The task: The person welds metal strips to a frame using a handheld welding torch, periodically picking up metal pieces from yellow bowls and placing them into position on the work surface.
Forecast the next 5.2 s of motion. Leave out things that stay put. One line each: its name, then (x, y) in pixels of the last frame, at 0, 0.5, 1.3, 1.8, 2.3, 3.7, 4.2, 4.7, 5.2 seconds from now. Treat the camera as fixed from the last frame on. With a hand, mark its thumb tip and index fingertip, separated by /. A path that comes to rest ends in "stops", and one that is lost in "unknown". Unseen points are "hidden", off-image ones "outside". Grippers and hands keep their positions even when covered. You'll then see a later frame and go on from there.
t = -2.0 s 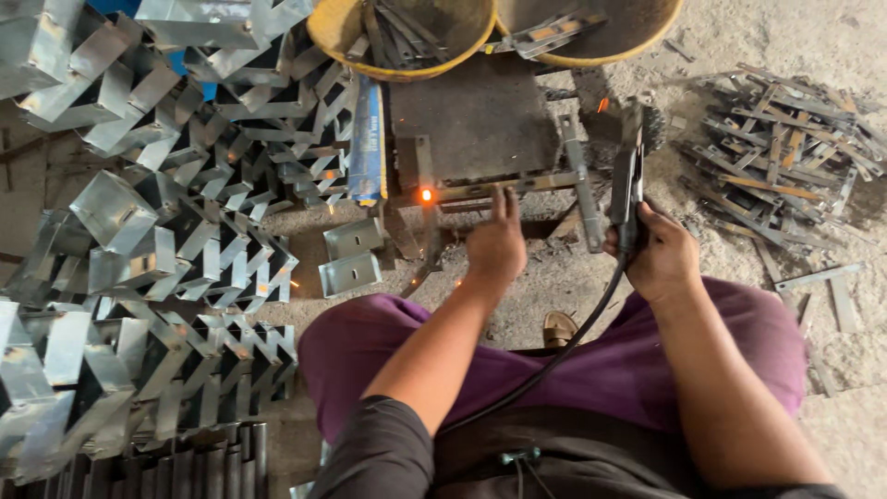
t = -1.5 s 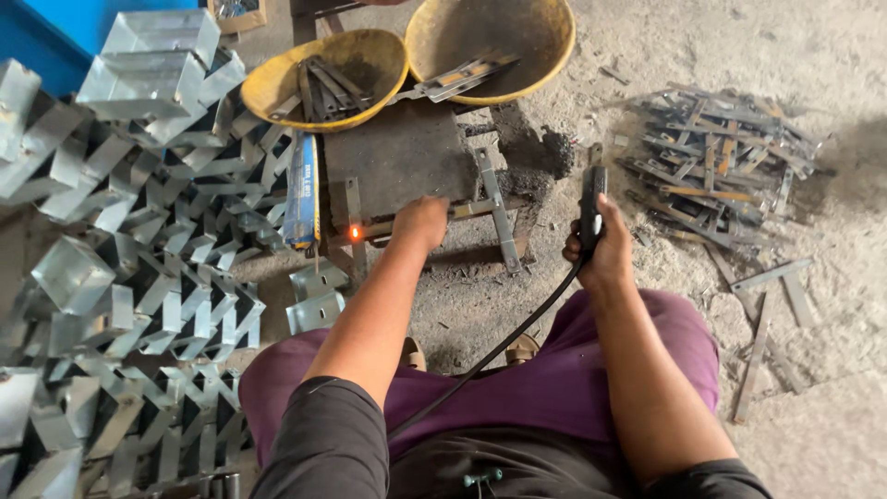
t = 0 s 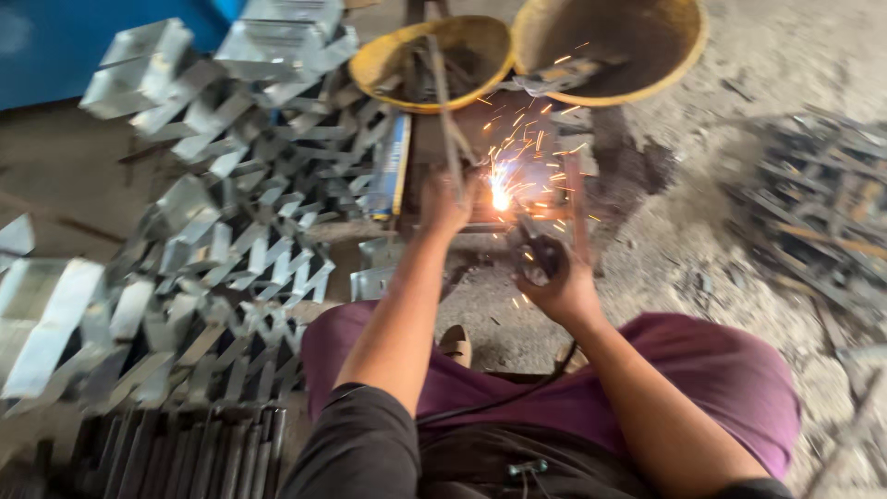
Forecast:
black welding electrode holder: (535, 252) (545, 222) (553, 229) (574, 211) (580, 211) (518, 239) stops
welded H-shaped metal frame: (455, 139) (506, 97) (472, 136) (450, 161) (422, 169) (440, 130) (444, 126) stops
left hand: (480, 171)/(478, 160) (485, 146)/(475, 136) (493, 159)/(499, 147) (475, 184)/(471, 173) (436, 179)/(466, 173) (483, 177)/(480, 178) (481, 176)/(479, 175) (489, 176)/(481, 169) (487, 170)/(483, 167)
right hand: (516, 277)/(554, 224) (526, 256)/(555, 226) (526, 256)/(555, 218) (564, 226)/(572, 215) (573, 219)/(587, 208) (500, 269)/(529, 232) stops

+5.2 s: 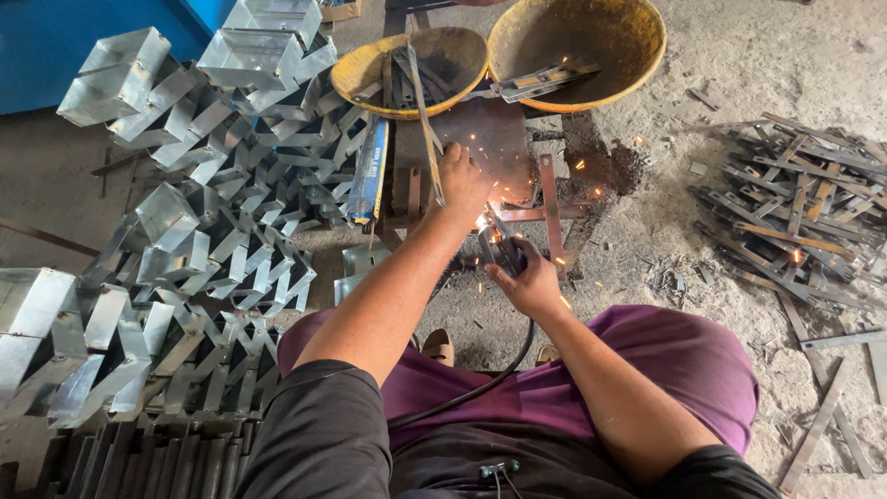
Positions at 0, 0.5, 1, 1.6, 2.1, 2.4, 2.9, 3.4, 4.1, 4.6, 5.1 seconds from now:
black welding electrode holder: (503, 248) (583, 230) (776, 288) (736, 340) (637, 323) (580, 330) (590, 289) (587, 281) (595, 273) (535, 306) (544, 308)
welded H-shaped metal frame: (434, 140) (410, 192) (478, 182) (809, 206) stops
thin welding rod: hidden hidden hidden hidden hidden hidden hidden (372, 238) (338, 295) (381, 363) (394, 380)
left hand: (472, 180)/(467, 177) (445, 196)/(444, 196) (534, 226)/(553, 230) (558, 249)/(560, 239) (447, 258)/(446, 249) (401, 231)/(400, 223) (370, 222)/(366, 220) (373, 242)/(371, 249) (404, 321)/(408, 329) (482, 298)/(475, 299) (503, 305)/(488, 313)
right hand: (487, 269)/(517, 240) (604, 224)/(577, 239) (786, 334)/(734, 288) (712, 358)/(713, 328) (600, 339)/(646, 299) (555, 324)/(583, 293) (571, 300)/(600, 266) (567, 298)/(599, 265) (567, 291)/(595, 257) (521, 321)/(526, 293) (529, 323)/(535, 290)

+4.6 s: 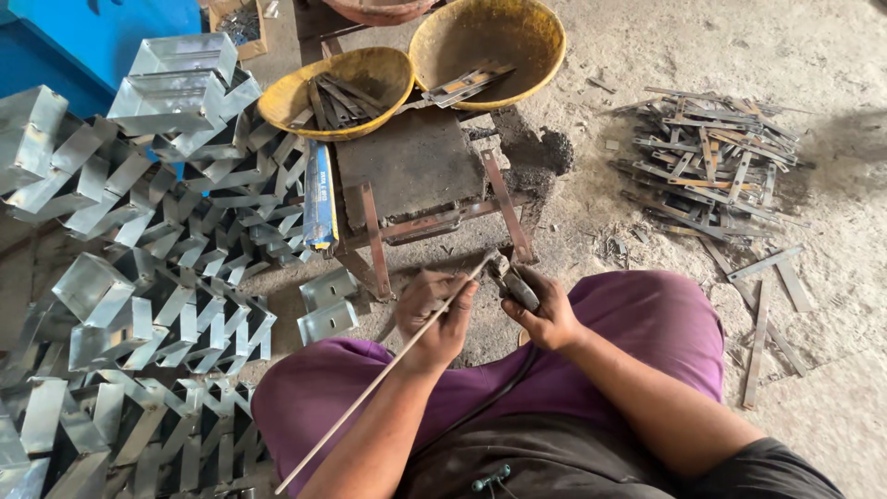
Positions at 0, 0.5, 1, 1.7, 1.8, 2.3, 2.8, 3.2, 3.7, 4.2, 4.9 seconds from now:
black welding electrode holder: (517, 286) (526, 285) (552, 268) (505, 306) (507, 301) (774, 318) hidden hidden hidden hidden hidden
thin welding rod: (385, 373) (402, 387) (411, 265) (408, 227) (409, 223) hidden hidden hidden hidden hidden (667, 247)
grey flat metal strip: hidden hidden hidden hidden hidden hidden hidden hidden hidden (345, 95) (409, 234)
grey flat metal strip: hidden hidden hidden hidden hidden hidden hidden hidden hidden (354, 94) (429, 221)
left hand: (474, 285)/(467, 288) (497, 287)/(483, 298) (475, 307)/(467, 303) (364, 230)/(351, 238) (373, 226)/(358, 230) (405, 233)/(399, 227) (412, 220)/(410, 222) (447, 238)/(444, 231) (447, 245)/(444, 232) (424, 233)/(428, 228) (411, 217)/(405, 221)
right hand: (507, 303)/(505, 275) (515, 303)/(513, 271) (544, 274)/(544, 242) (511, 311)/(497, 292) (516, 308)/(503, 289) (864, 285)/(826, 276) (732, 216)/(744, 219) (418, 152)/(435, 130) (350, 131)/(380, 108) (377, 95)/(378, 71) (474, 261)/(469, 236)

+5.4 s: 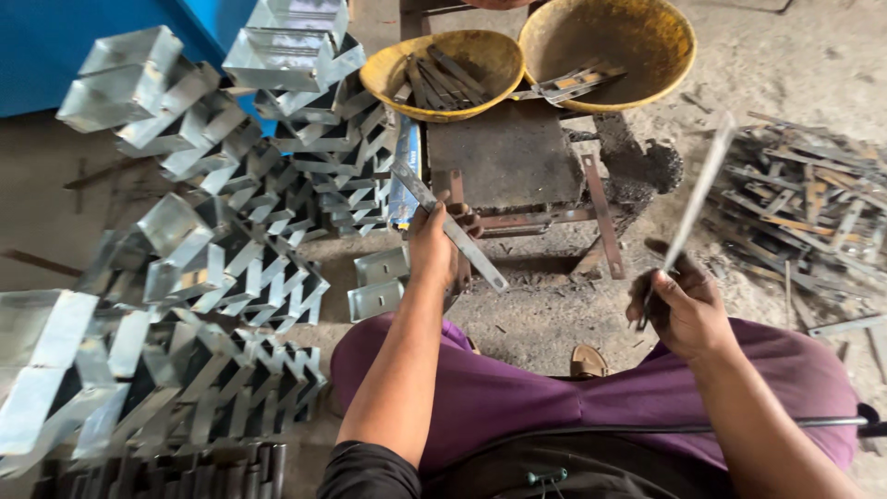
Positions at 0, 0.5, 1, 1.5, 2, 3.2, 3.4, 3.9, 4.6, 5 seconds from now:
grey flat metal strip: (450, 227) (394, 260) (406, 242) (408, 236) (429, 211) (454, 239) stops
grey flat metal strip: (687, 219) (638, 255) (598, 262) (589, 264) (593, 260) (584, 260) (582, 262) (578, 264) stops
left hand: (443, 206)/(444, 193) (391, 221)/(394, 214) (372, 189)/(387, 204) (361, 190)/(388, 201) (445, 203)/(427, 205) (468, 241)/(443, 218) stops
right hand: (660, 277)/(653, 245) (623, 294)/(615, 285) (596, 305)/(587, 299) (596, 299)/(581, 298) (598, 298)/(586, 302) (589, 298)/(578, 288) (585, 300)/(575, 289) (580, 301)/(575, 302) stops

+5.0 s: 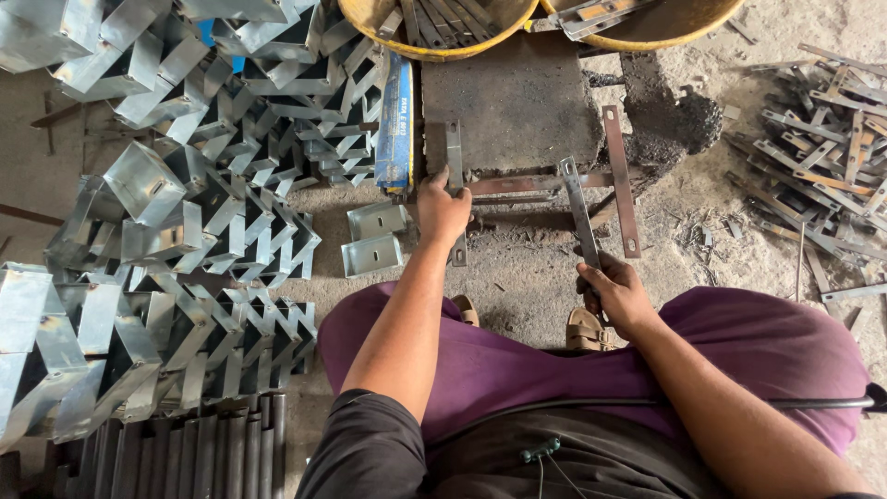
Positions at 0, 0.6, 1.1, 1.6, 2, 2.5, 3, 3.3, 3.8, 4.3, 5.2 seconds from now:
grey flat metal strip: (582, 226) (578, 227) (577, 226) (581, 222) (581, 218) (612, 205) (635, 185) (623, 182) (624, 181) (622, 186) (624, 221)
left hand: (464, 192)/(446, 169) (468, 188)/(447, 164) (466, 190)/(447, 166) (477, 216)/(445, 199) (484, 259)/(452, 252) (486, 261)/(447, 260) (576, 316)/(543, 307) (567, 307)/(543, 300) (568, 306)/(547, 296) (565, 298)/(544, 282) (603, 67)/(596, 48)
right hand: (581, 265)/(578, 268) (576, 266)/(574, 271) (575, 265)/(576, 272) (580, 260)/(578, 267) (580, 260)/(579, 267) (617, 255)/(613, 238) (636, 222)/(643, 202) (624, 218)/(634, 200) (627, 219)/(638, 199) (646, 214)/(656, 214) (644, 236)/(642, 224)

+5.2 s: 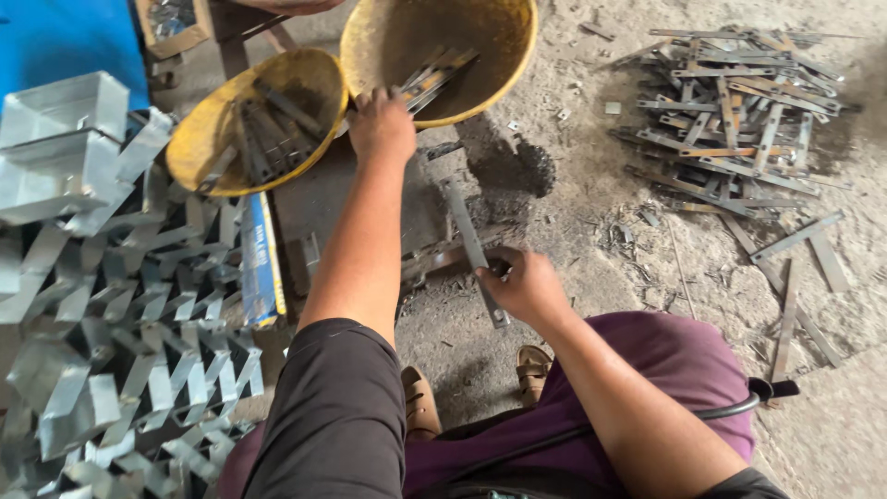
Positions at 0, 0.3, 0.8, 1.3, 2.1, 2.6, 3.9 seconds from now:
grey flat metal strip: (474, 254) (474, 259) (452, 227) stops
rusty flat metal strip: (409, 94) (402, 96) (480, 260) (433, 271) (375, 250) (372, 252) (375, 257)
left hand: (406, 113)/(395, 97) (397, 110)/(393, 115) (415, 308)/(418, 307) (418, 304)/(426, 289) (373, 263)/(374, 242) (370, 268)/(369, 244) (338, 283)/(330, 239)
right hand: (481, 272)/(483, 257) (482, 260)/(483, 248) (562, 194)/(520, 202) (517, 232)/(480, 230) (508, 219)/(492, 212) (503, 224)/(496, 216) (546, 249)/(560, 202)

